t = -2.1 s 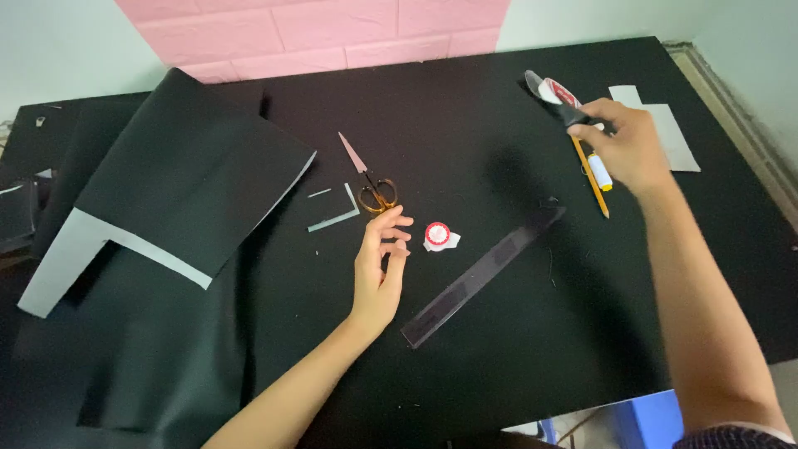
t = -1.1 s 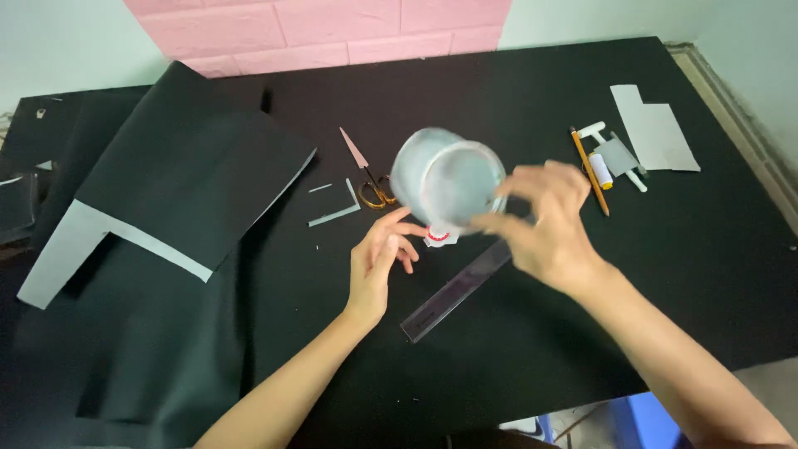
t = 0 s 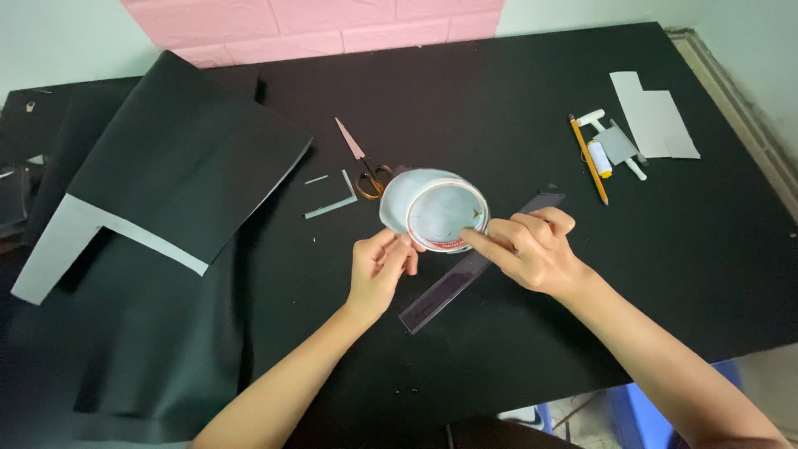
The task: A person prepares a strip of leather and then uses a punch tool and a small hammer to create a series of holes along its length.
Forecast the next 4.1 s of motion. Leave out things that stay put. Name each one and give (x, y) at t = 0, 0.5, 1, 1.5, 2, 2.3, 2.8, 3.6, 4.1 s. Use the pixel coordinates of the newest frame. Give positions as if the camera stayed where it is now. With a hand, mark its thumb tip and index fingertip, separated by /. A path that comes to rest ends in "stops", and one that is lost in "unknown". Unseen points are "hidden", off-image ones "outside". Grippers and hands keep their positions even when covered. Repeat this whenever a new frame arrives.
tape roll with black and grey leather cover: (435, 211) (444, 199) (518, 115) stops
white thread spool with yellow ends: (600, 158) (600, 158) (600, 158) (600, 158) (599, 152) (602, 151) (553, 149) (533, 126) (533, 126)
small grey-backed leather rectangle: (616, 143) (616, 143) (616, 143) (616, 143) (616, 143) hidden hidden (666, 125) hidden
yellow pencil: (589, 160) (589, 160) (589, 160) (589, 160) (589, 160) (598, 122) (618, 170) stops
left hand: (410, 235)/(421, 256) (401, 236)/(417, 247) (379, 228)/(398, 225) (367, 219)/(410, 201) (391, 233)/(441, 221) (393, 235)/(438, 228) stops
right hand: (488, 231)/(468, 236) (499, 218)/(472, 227) (525, 139)/(522, 130) (393, 268)/(395, 262) (583, 150)/(603, 155) (613, 144)/(591, 137) (568, 111)/(541, 158) (677, 121)/(660, 127) (628, 137)/(634, 146)

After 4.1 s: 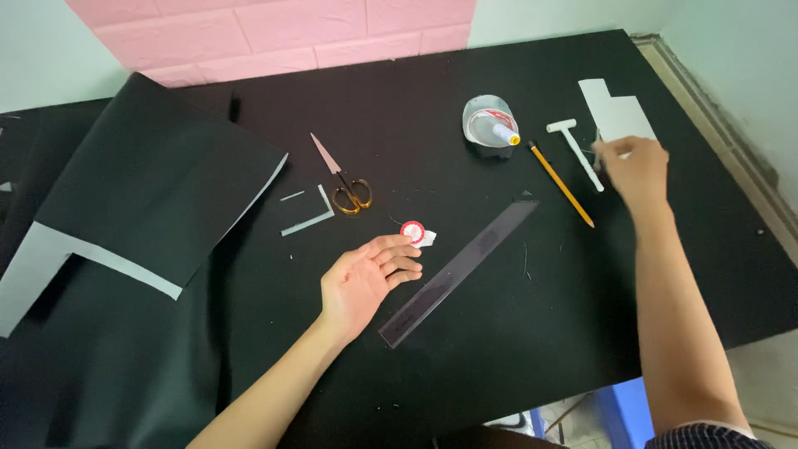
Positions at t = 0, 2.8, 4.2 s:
large black leather sheet: (141, 233) outside (252, 272)
left hand: (369, 249)/(411, 242) outside (34, 218)/outside
right hand: (598, 142)/(604, 151) (626, 158)/(618, 143) (627, 161)/(622, 149)

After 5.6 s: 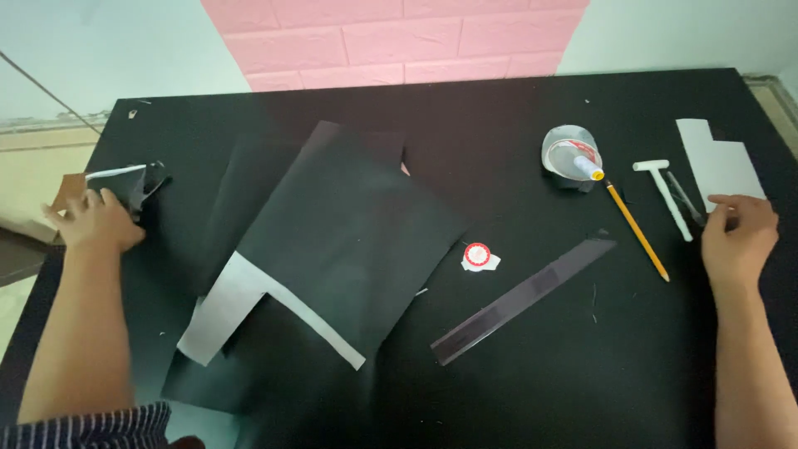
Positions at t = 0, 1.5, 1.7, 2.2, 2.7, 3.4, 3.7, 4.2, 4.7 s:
tape roll with black and grey leather cover: (571, 156) (571, 156) (571, 156) (571, 156) (571, 156) (571, 156) (571, 156) (579, 146) (649, 135)
white thread spool with yellow ends: (589, 167) (589, 167) (589, 167) (589, 167) (589, 167) (589, 167) (589, 167) (601, 161) (666, 149)
small grey-backed leather rectangle: (382, 224) (382, 224) (382, 224) (382, 224) (372, 224) (486, 196) stops
notched black leather piece with grey back: (373, 213) (373, 213) (373, 213) (378, 210) (371, 208) (478, 189) stops
large black leather sheet: (314, 262) (229, 243) stops
scissors with amber handles: (414, 193) (414, 193) (414, 193) (414, 193) (414, 193) (401, 175) (413, 193) stops
left hand: (139, 226)/(99, 188) (170, 157)/(105, 108) (289, 193)/(276, 154) (381, 222)/(375, 189) (376, 224)/(365, 210) (439, 204)/(410, 162) (427, 214)/(399, 191) (419, 210)/(412, 188) (413, 211)/(412, 187)
right hand: (728, 207)/(710, 197) (736, 211)/(718, 201) (733, 211)/(718, 201) (736, 212)/(720, 203) (740, 214)/(723, 203) (673, 200)/(663, 195) (560, 188)/(577, 175) (571, 184)/(585, 181) (670, 172)/(654, 178)

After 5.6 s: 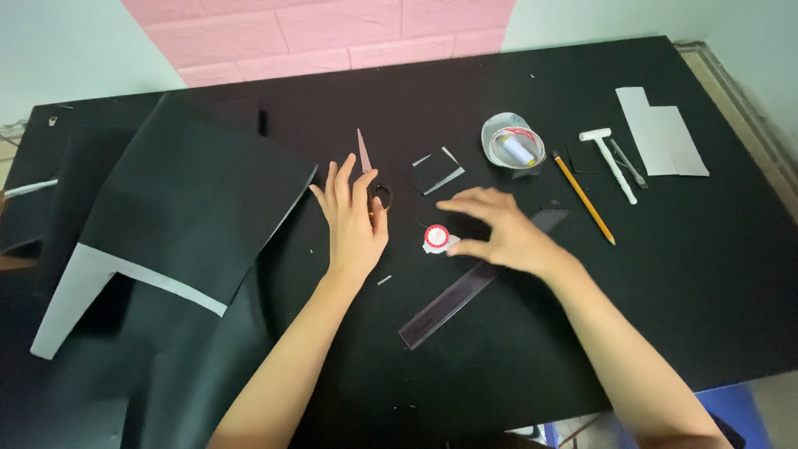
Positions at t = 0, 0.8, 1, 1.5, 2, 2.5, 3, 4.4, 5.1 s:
small red and white tape roll with paper: (438, 238) (501, 179) (570, 141) (535, 125) (463, 158) (474, 155) stops
left hand: (374, 201)/(378, 174) (375, 204)/(382, 179) (374, 204)/(381, 179) (371, 204)/(379, 180) (374, 205)/(376, 179) (371, 204)/(374, 179) (371, 205)/(373, 179) (373, 205)/(373, 179) (269, 226)/(252, 185)
right hand: (449, 253)/(439, 211) (520, 164)/(492, 172) (586, 141)/(581, 141) (554, 133)/(584, 90) (554, 225)/(547, 216) (561, 287)/(586, 257) (449, 414)/(462, 332) (589, 308)/(634, 270) (718, 269)/(734, 240)

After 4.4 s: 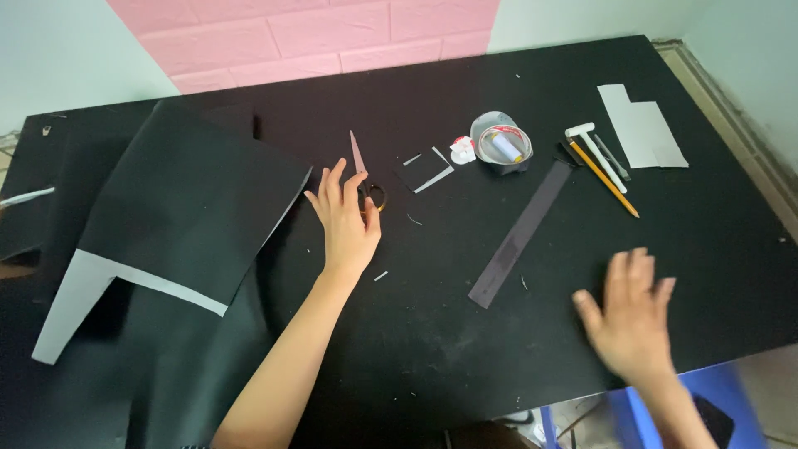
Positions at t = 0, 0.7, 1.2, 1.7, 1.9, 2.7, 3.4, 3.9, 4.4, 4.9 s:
notched black leather piece with grey back: (424, 168) (424, 168) (424, 168) (424, 168) (424, 168) (424, 166) (423, 164) (426, 145) (396, 200) (394, 220)
scissors with amber handles: (363, 180) (363, 180) (363, 180) (369, 179) (374, 184) (330, 167) (332, 157) stops
left hand: (368, 202)/(367, 177) (269, 222)/(251, 183) (312, 336)/(222, 311) (243, 334)/(227, 310) (227, 332)/(218, 310) (245, 330)/(198, 309) (407, 207)/(379, 175) (399, 200)/(366, 161) (387, 206)/(385, 209) (320, 199)/(336, 192)
right hand: (579, 295)/(620, 256) (698, 252)/(711, 224) (428, 253)/(416, 233) (359, 194)/(384, 184) (376, 203)/(385, 196) (353, 174)/(382, 152) (413, 176)/(436, 169) (424, 152)/(432, 150) (433, 182)/(416, 208) (420, 224)/(415, 220)

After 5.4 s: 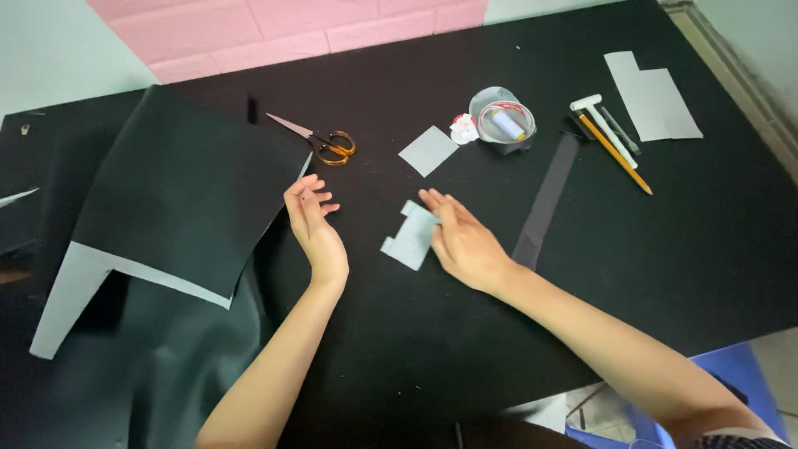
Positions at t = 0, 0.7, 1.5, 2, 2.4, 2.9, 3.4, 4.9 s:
notched black leather piece with grey back: (411, 234) (475, 209) (393, 228) (432, 236) (431, 240) (421, 240) stops
translucent ruler: (544, 208) (558, 216) (603, 232) stops
slim metal punch tool: (620, 131) (620, 131) (620, 131) (620, 131) (619, 132) (617, 132) (639, 106) (360, 198)
left hand: (305, 192)/(317, 180) (322, 202)/(322, 184) (381, 216)/(391, 199) (449, 266)/(446, 221) (432, 248)/(438, 221) (389, 223)/(397, 205) (386, 220)/(391, 202) (375, 209)/(384, 201)
right hand: (434, 229)/(432, 214) (505, 209)/(497, 184) (395, 246)/(402, 244) (626, 128)/(628, 132) (614, 133)/(652, 132) (616, 134)/(624, 136) (635, 106)/(634, 92) (611, 126)/(611, 146)

